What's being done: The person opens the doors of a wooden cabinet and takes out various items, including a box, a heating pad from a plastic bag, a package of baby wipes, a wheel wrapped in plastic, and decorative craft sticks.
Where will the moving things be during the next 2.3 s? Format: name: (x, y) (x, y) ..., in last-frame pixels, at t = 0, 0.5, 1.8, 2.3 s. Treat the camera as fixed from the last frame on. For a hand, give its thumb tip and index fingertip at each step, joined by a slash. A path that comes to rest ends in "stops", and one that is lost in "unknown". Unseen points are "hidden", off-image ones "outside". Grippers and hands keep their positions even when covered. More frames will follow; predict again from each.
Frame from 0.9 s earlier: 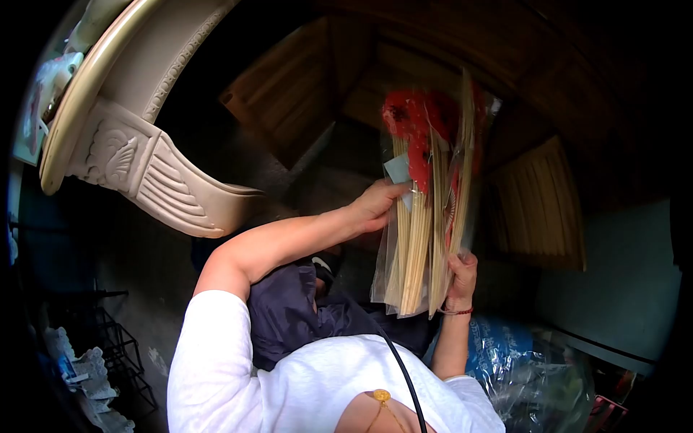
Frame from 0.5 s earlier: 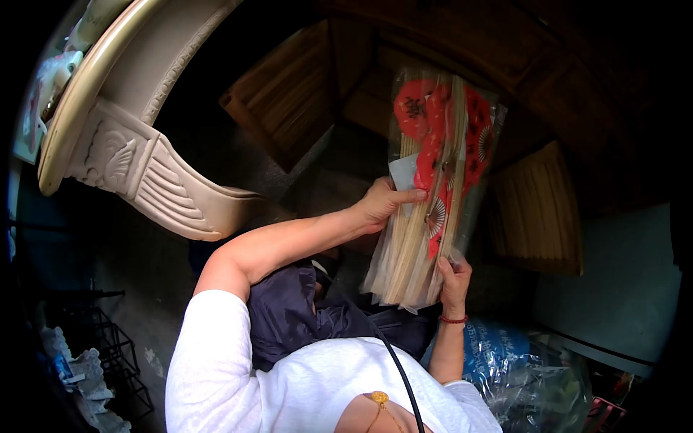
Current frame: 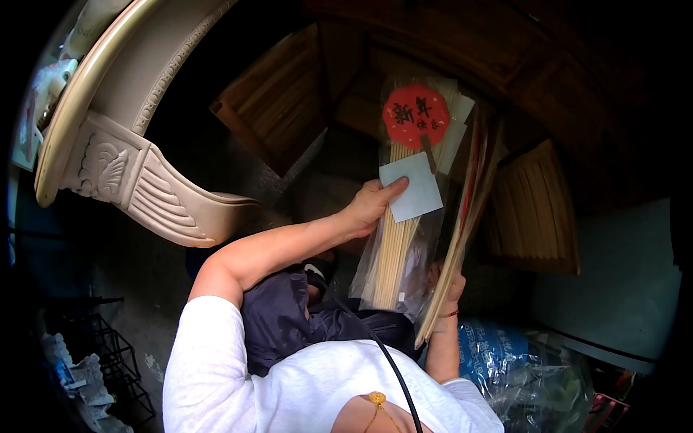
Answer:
packs of craft sticks with red fan decorations: (466, 222) (469, 218) (326, 162) (320, 175)
left hand: (404, 180)/(415, 184) (403, 181)/(411, 185) (324, 158)/(324, 149) (318, 177)/(316, 165)
right hand: (449, 263)/(447, 260) (455, 271)/(450, 249) (424, 213)/(422, 216) (420, 215)/(427, 200)

